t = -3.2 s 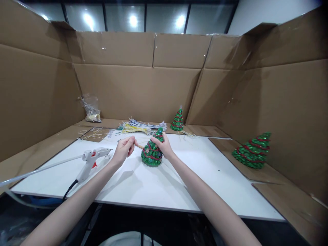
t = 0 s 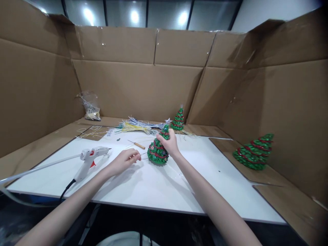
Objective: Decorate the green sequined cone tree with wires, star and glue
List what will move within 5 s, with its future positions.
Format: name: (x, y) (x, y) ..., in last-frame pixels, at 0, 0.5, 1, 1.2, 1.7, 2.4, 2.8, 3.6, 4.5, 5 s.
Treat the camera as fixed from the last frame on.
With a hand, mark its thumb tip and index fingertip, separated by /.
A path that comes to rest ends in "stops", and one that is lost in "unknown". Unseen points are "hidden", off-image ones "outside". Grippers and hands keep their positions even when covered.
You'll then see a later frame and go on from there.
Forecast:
left hand: (141, 154)/(140, 161) (153, 134)/(156, 131) (168, 123)/(164, 127) (167, 124)/(163, 128) (164, 125)/(164, 130) (171, 118)/(165, 122) (152, 113)/(151, 120) (152, 131)/(153, 127) (152, 132)/(152, 129) (152, 132)/(151, 129)
right hand: (157, 135)/(163, 135) (155, 137)/(159, 138) (154, 137)/(159, 138) (154, 137)/(159, 138) (154, 137)/(159, 138) (154, 137)/(159, 138) (163, 130)/(160, 135) (159, 129)/(160, 126) unknown

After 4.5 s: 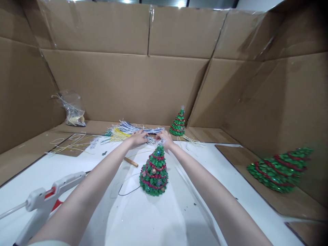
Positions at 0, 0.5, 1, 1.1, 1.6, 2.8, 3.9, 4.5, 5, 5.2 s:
green sequined cone tree with ornaments and star: (154, 173) (154, 173) (154, 173) (154, 173) (154, 173) (154, 173) (154, 173) (154, 176) (160, 175) (172, 165)
green and white wire: hidden hidden hidden hidden (168, 139) (175, 140) (239, 139) (232, 149) (232, 150) (238, 143)
dark hooked wire: (128, 193) (128, 193) (128, 193) (128, 193) (128, 193) (128, 193) (128, 193) (128, 193) (135, 200) (143, 205)
left hand: (147, 140)/(147, 136) (147, 140)/(147, 136) (147, 140)/(147, 136) (147, 140)/(146, 136) (147, 140)/(147, 136) (147, 140)/(146, 136) (157, 136)/(162, 132) (157, 173)/(161, 177) (156, 174)/(168, 175) (168, 181)/(181, 162)

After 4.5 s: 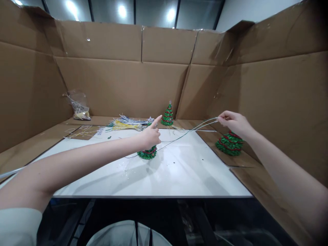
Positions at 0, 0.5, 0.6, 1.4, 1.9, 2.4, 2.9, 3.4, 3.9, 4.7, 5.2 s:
green sequined cone tree with ornaments and star: (148, 146) (151, 144) (158, 135) (157, 152) stops
green and white wire: (199, 126) (199, 127) (202, 122) (177, 103) (155, 130) (155, 125) (156, 124) (157, 128) (158, 126) (133, 118) (122, 138)
dark hooked wire: (131, 157) (135, 156) (141, 158) (183, 168) stops
left hand: (150, 143)/(152, 145) (149, 143)/(157, 144) (156, 144)/(164, 133) (163, 162)/(159, 144) (163, 160)/(159, 144) (154, 136)/(154, 123) (155, 125)/(154, 133) (156, 129)/(154, 137) (142, 131)/(141, 137) (135, 147)/(132, 146) (135, 152)/(133, 151)
right hand: (218, 120)/(219, 121) (219, 118)/(220, 120) (222, 116)/(222, 117) (196, 90)/(196, 91) (168, 126)/(167, 127) (163, 119)/(162, 122) (163, 124)/(160, 123) (166, 123)/(164, 128) (175, 121)/(175, 123) (170, 137)/(163, 135) (168, 150)/(161, 144)

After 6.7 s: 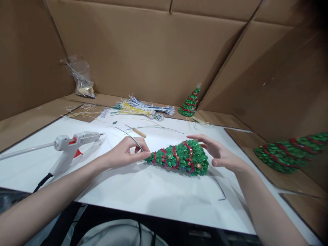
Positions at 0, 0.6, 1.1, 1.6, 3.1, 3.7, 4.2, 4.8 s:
green and white wire: (128, 135) (125, 137) (123, 142) (113, 147) (108, 152) (108, 151) stops
dark hooked wire: (219, 184) (219, 184) (220, 184) hidden hidden (191, 138) (192, 134) (196, 133)
right hand: (210, 162)/(188, 138) (210, 144)/(200, 145) (202, 149)/(208, 168) (202, 148)/(209, 159) (191, 153)/(187, 152) stops

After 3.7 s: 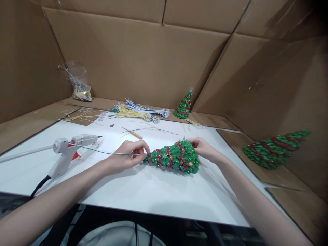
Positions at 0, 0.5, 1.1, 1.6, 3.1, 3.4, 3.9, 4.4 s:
green and white wire: (106, 152) (107, 151) (108, 152) (108, 151) (105, 157) (105, 162) stops
dark hooked wire: (184, 138) (185, 135) (189, 133) stops
left hand: (144, 155)/(148, 156) (142, 156)/(148, 157) (144, 155)/(149, 156) (142, 155)/(149, 157) (143, 156)/(142, 160) stops

